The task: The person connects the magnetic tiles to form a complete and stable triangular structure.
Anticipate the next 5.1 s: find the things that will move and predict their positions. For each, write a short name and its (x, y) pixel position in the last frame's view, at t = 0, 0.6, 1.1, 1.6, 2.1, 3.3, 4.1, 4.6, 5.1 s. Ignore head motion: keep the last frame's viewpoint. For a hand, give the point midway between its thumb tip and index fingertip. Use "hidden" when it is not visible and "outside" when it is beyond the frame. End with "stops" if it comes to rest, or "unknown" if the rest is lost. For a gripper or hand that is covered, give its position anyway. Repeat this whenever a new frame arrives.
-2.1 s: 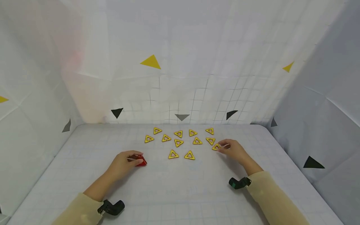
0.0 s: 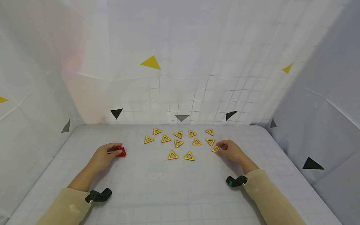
yellow and red triangular tile: (148, 140) (148, 140) (148, 140) (149, 139) (149, 141) (154, 157) (163, 168) (167, 170) (167, 172)
yellow and red triangular tile: (216, 149) (216, 149) (216, 149) (216, 149) (216, 150) (211, 159) (197, 171) (192, 175) (191, 176)
left hand: (125, 147) (133, 141) (150, 140) (152, 137) (153, 140) (159, 157) (168, 169) (171, 172) (171, 172)
right hand: (219, 149) (220, 149) (220, 149) (220, 149) (220, 149) (214, 159) (200, 171) (194, 175) (192, 176)

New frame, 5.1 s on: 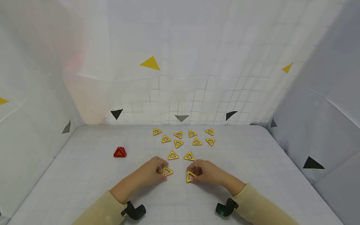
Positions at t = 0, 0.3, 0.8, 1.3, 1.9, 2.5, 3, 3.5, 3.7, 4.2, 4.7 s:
yellow and red triangular tile: (167, 172) (167, 173) (172, 177) (176, 178) stops
left hand: (171, 173) (171, 175) (176, 177) (180, 178) (181, 178) (181, 178) (181, 178) (181, 178) (181, 178) (174, 164) (164, 141)

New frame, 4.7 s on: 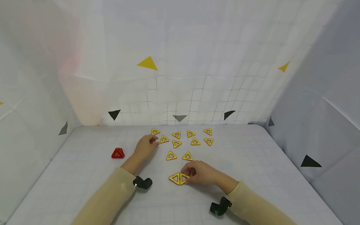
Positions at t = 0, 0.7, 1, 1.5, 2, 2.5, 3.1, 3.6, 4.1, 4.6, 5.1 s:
yellow and red triangular tile: (155, 132) (155, 132) (155, 132) (155, 133) (154, 136) (154, 143) (156, 153) (158, 162) (160, 169) (162, 177) (164, 179)
left hand: (162, 141) (158, 130) (159, 131) (158, 133) (157, 137) (157, 144) (159, 154) (162, 163) (165, 171) (167, 178) (170, 179)

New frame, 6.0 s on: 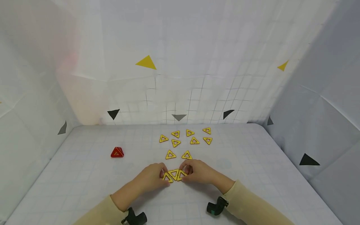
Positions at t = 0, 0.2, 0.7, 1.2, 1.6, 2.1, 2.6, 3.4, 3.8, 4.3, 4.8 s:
yellow and red triangular tile: (182, 176) (182, 176) (181, 176) (181, 175) (181, 174) (181, 172) (181, 170) (178, 169) stops
yellow and red triangular tile: (167, 178) (167, 178) (168, 178) (168, 176) (168, 175) (169, 172) (170, 170) stops
left hand: (172, 179) (173, 180) (172, 179) (172, 177) (171, 177) (172, 173) (174, 171) (176, 169) stops
right hand: (185, 175) (185, 175) (184, 175) (184, 175) (184, 175) (184, 173) (184, 171) (182, 169) stops

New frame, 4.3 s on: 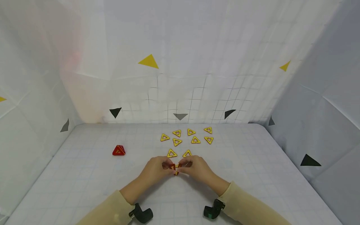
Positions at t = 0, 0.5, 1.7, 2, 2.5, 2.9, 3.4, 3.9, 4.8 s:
yellow and red triangular tile: (188, 154) (188, 154) (188, 154) (188, 155) (189, 156) (190, 158) (190, 162) (189, 165) (185, 170)
right hand: (181, 168) (181, 169) (193, 156) (191, 156) (191, 158) (192, 160) (193, 163) (193, 165) (188, 171)

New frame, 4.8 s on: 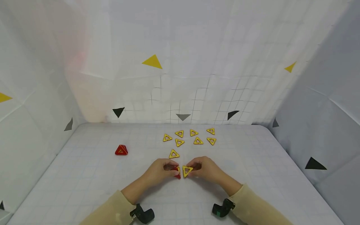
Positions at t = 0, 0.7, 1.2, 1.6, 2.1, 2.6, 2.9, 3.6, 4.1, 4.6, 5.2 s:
yellow and red triangular tile: (177, 172) (177, 172) (178, 172) (178, 172) (177, 172) (177, 173) (177, 173) (177, 173) (177, 173) (177, 173) (168, 166)
yellow and red triangular tile: (177, 174) (177, 175) (177, 175) (177, 175) (177, 175) (176, 175) (176, 175) (176, 175) (177, 175) (177, 175) (169, 168)
yellow and red triangular tile: (176, 168) (176, 169) (175, 168) (175, 169) (176, 169) (176, 168) (175, 168) (175, 169) (176, 168) (175, 168) (166, 162)
yellow and red triangular tile: (187, 171) (184, 172) (183, 171) (181, 171) (181, 171) (179, 171) (179, 171) (178, 171) (179, 172) (179, 172) (170, 164)
left hand: (183, 169) (183, 169) (182, 170) (182, 170) (181, 170) (181, 170) (181, 170) (181, 171) (183, 170) (182, 170) (173, 163)
right hand: (191, 172) (188, 172) (188, 171) (186, 171) (184, 171) (182, 171) (182, 171) (182, 171) (185, 170) (188, 166) (186, 159)

